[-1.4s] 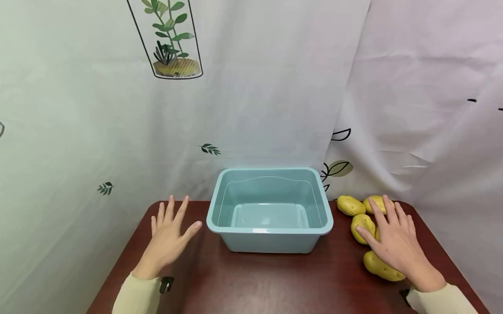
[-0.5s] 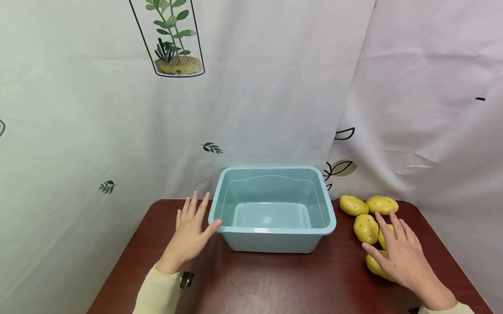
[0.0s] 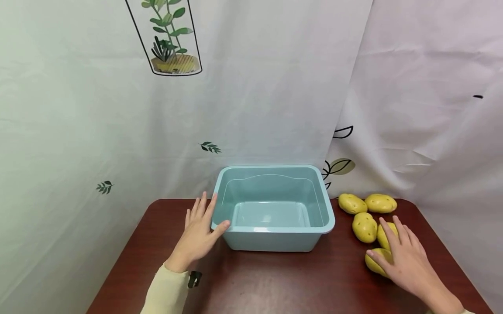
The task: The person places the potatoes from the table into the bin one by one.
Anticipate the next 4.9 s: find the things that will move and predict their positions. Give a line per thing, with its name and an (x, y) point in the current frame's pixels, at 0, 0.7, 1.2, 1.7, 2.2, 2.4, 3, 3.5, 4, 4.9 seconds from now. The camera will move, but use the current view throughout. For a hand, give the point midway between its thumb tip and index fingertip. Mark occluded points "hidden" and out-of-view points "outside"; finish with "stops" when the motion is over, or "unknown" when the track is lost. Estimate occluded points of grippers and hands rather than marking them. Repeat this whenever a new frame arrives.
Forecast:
yellow potato: (383, 263) (383, 263) (383, 263) (382, 263) (383, 263) (383, 263) (383, 262) (381, 262) (379, 255) (373, 243)
right hand: (375, 237) (378, 251) (380, 260) (383, 265) (385, 267) (386, 267) (385, 266) (384, 265) (383, 258) (378, 246)

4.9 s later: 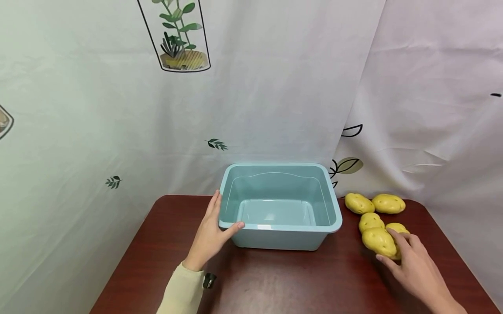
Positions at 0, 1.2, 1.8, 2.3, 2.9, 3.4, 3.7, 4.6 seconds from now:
yellow potato: (381, 243) (378, 230) (375, 223) (373, 218) (369, 213) (364, 209) (362, 209) (349, 204)
right hand: (385, 247) (382, 233) (380, 226) (377, 222) (373, 218) (368, 215) (365, 214) (351, 209)

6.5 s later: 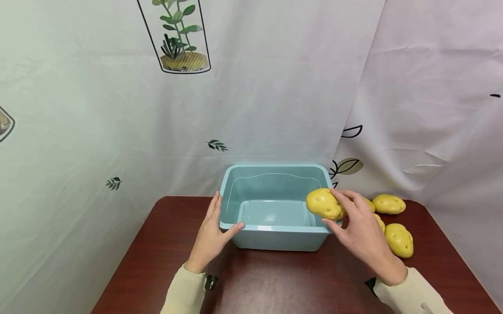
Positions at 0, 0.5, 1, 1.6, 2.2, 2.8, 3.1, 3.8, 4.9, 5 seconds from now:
yellow potato: (325, 204) (319, 206) (315, 206) (314, 207) (319, 216) (264, 223) stops
right hand: (326, 207) (319, 209) (315, 209) (314, 210) (314, 211) (323, 211) (329, 210) (349, 211) (376, 218) (377, 218)

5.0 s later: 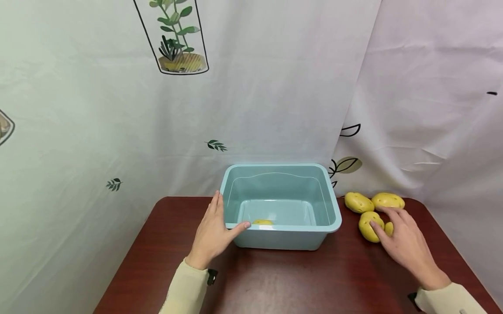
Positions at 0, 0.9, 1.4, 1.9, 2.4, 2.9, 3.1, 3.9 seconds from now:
right hand: (376, 217) (390, 226) (391, 229) (393, 232) (396, 233) (398, 236) stops

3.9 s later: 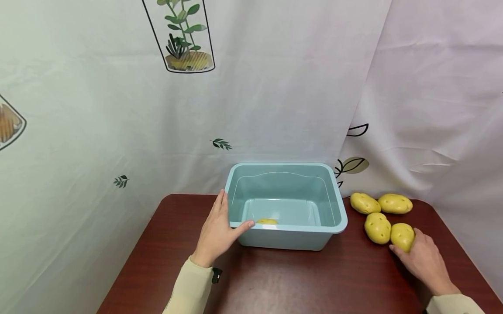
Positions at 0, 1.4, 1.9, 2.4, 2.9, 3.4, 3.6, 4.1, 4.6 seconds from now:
yellow potato: (402, 237) (404, 236) (406, 235) (408, 234) (406, 232) (403, 229) (402, 228) (399, 226) (396, 224)
right hand: (407, 239) (408, 238) (411, 237) (413, 235) (412, 233) (409, 230) (408, 229) (404, 228) (398, 227)

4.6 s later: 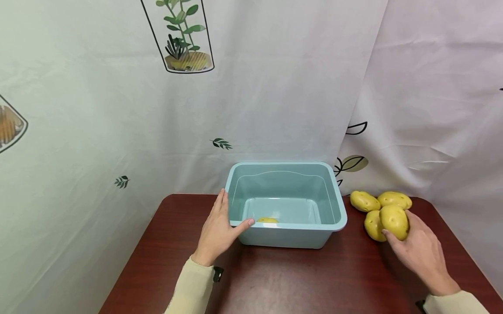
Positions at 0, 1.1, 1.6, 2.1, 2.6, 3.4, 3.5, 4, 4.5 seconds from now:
yellow potato: (395, 222) (388, 218) (386, 215) (383, 213) (379, 211) (374, 208) (373, 208) (369, 206) (364, 205)
right hand: (398, 224) (391, 219) (389, 217) (384, 215) (380, 213) (375, 210) (374, 210) (369, 209) (364, 209)

